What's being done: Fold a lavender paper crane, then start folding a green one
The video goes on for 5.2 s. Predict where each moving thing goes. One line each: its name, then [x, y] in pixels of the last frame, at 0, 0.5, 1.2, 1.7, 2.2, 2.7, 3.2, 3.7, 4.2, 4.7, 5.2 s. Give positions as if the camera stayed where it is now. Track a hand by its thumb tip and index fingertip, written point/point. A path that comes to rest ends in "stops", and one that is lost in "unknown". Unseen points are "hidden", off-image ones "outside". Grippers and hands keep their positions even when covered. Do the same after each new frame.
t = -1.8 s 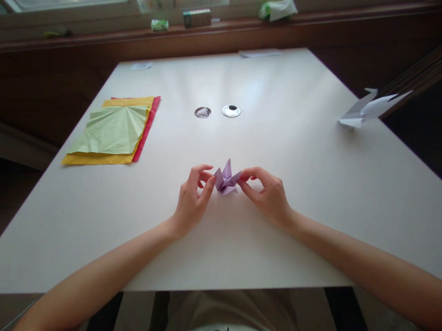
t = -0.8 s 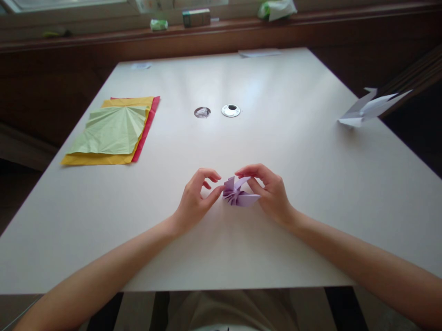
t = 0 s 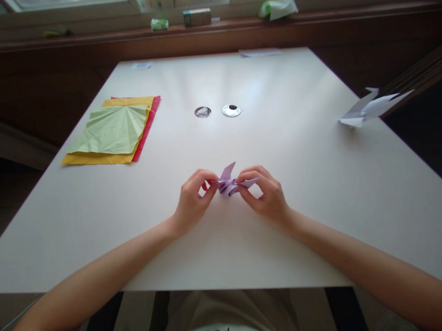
lavender paper crane: [229, 184] [227, 181] [231, 180] [231, 181] [233, 181] [234, 181] [238, 184] [233, 184] [233, 192] [234, 197] [230, 194]
left hand: [217, 183]/[220, 184] [216, 180]/[218, 181] [217, 181]/[217, 182] [219, 183]/[218, 183] [219, 180]/[218, 182] [220, 181]/[219, 183] [228, 190]/[224, 191] [226, 187]/[216, 190] [218, 180]/[224, 178] [226, 196]/[233, 192] [221, 190]/[227, 188]
right hand: [240, 184]/[238, 185] [240, 181]/[239, 182] [247, 184]/[245, 181] [244, 182]/[245, 178] [243, 181]/[244, 179] [245, 181]/[247, 179] [248, 177]/[253, 167] [247, 180]/[252, 179] [243, 183]/[239, 187] [243, 187]/[235, 191] [244, 187]/[236, 192]

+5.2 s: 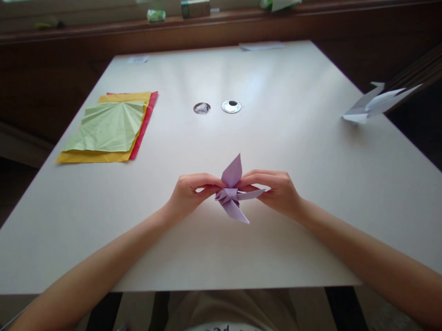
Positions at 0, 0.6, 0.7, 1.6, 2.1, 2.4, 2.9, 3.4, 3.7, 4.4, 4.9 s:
lavender paper crane: [231, 193] [235, 191] [237, 193] [230, 187] [229, 183] [229, 185] [230, 181] [229, 181] [230, 177] [232, 183] [227, 180]
left hand: [221, 189]/[227, 187] [220, 190]/[230, 186] [219, 192]/[230, 188] [216, 187]/[224, 188] [217, 186]/[224, 187] [217, 185]/[223, 187] [209, 179]/[221, 171] [220, 183]/[222, 184] [216, 179]/[206, 175] [220, 186]/[223, 186] [218, 179]/[220, 179]
right hand: [245, 186]/[237, 191] [250, 186]/[241, 185] [251, 190]/[245, 188] [241, 185]/[236, 190] [240, 183]/[236, 190] [242, 183]/[237, 189] [255, 176]/[240, 175] [243, 183]/[240, 186] [243, 179]/[242, 180] [241, 185]/[243, 172] [238, 182]/[242, 184]

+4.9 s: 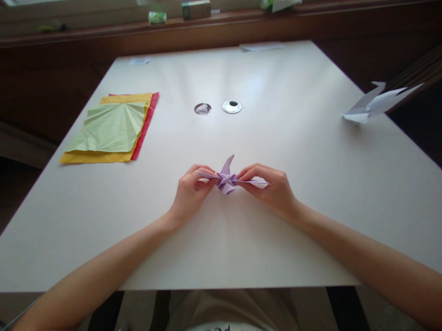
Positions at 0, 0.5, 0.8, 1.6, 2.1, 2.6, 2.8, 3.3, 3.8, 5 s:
lavender paper crane: [227, 180] [228, 175] [228, 175] [233, 177] [240, 173] [234, 181] [228, 180] [228, 188] [262, 179] [294, 169]
left hand: [218, 179]/[220, 180] [217, 177]/[216, 177] [217, 176]/[215, 178] [219, 179]/[218, 179] [218, 195]/[226, 181] [212, 185]/[222, 182] [211, 185]/[220, 182] [216, 187]/[222, 185] [235, 179]/[253, 182] [260, 157]/[269, 165]
right hand: [239, 183]/[243, 185] [246, 175]/[248, 174] [246, 174]/[249, 173] [250, 170]/[252, 171] [256, 163]/[255, 165] [251, 172]/[252, 174] [254, 171]/[253, 162] [245, 172]/[250, 174] [268, 173]/[275, 173] [271, 161]/[274, 169]

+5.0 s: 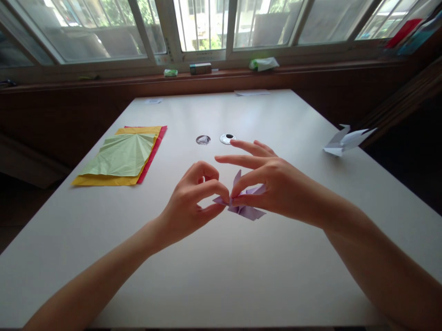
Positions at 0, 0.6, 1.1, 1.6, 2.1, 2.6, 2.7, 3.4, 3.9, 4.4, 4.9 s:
lavender paper crane: [243, 204] [241, 199] [241, 199] [243, 200] [244, 201] [242, 207] [241, 207] [242, 205] [241, 204] [234, 199] [209, 204]
left hand: [226, 196]/[228, 202] [225, 197]/[230, 193] [224, 195]/[226, 193] [224, 195]/[225, 192] [222, 195]/[225, 193] [223, 194]/[224, 188] [224, 194]/[224, 187] [229, 198]/[229, 194] [228, 197]/[226, 199] [224, 193]/[224, 192] [199, 202]/[200, 200]
right hand: [232, 199]/[235, 203] [232, 187]/[237, 197] [233, 188]/[237, 196] [233, 190]/[239, 198] [236, 189]/[242, 199] [235, 193]/[234, 198] [233, 193]/[234, 198] [234, 188]/[242, 200] [233, 189]/[240, 198] [235, 177]/[231, 178] [219, 205]/[218, 199]

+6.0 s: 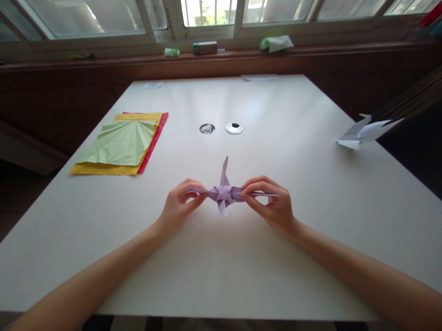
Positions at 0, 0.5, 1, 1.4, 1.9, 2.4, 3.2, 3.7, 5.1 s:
lavender paper crane: [224, 194] [226, 202] [222, 201] [222, 204] [221, 201] [221, 201] [221, 202] [222, 201] [224, 200]
left hand: [208, 194]/[207, 195] [217, 201]/[218, 194] [216, 201]/[214, 197] [216, 204]/[216, 201] [216, 204]/[211, 203] [216, 203]/[212, 203] [219, 205]/[214, 205] [215, 203]/[216, 198] [213, 201]/[212, 199]
right hand: [244, 195]/[244, 197] [242, 204]/[240, 205] [244, 203]/[245, 201] [243, 204]/[243, 203] [242, 197]/[241, 196] [243, 195]/[243, 198] [242, 194]/[242, 196] [244, 202]/[246, 201] [243, 205]/[247, 204]

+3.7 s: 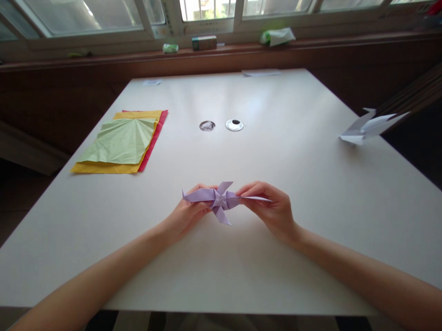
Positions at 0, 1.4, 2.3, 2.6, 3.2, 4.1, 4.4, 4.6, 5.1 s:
left hand: [213, 201]/[214, 196] [210, 199]/[209, 198] [210, 191]/[209, 193] [209, 192]/[208, 194] [201, 192]/[200, 194] [210, 197]/[207, 198] [207, 191]/[204, 194] [208, 191]/[205, 193] [209, 192]/[209, 193]
right hand: [242, 200]/[244, 199] [242, 203]/[245, 202] [243, 202]/[248, 202] [247, 202]/[250, 201] [243, 204]/[245, 205] [241, 199]/[241, 202] [239, 202]/[239, 207] [239, 204]/[237, 208] [254, 202]/[247, 197]

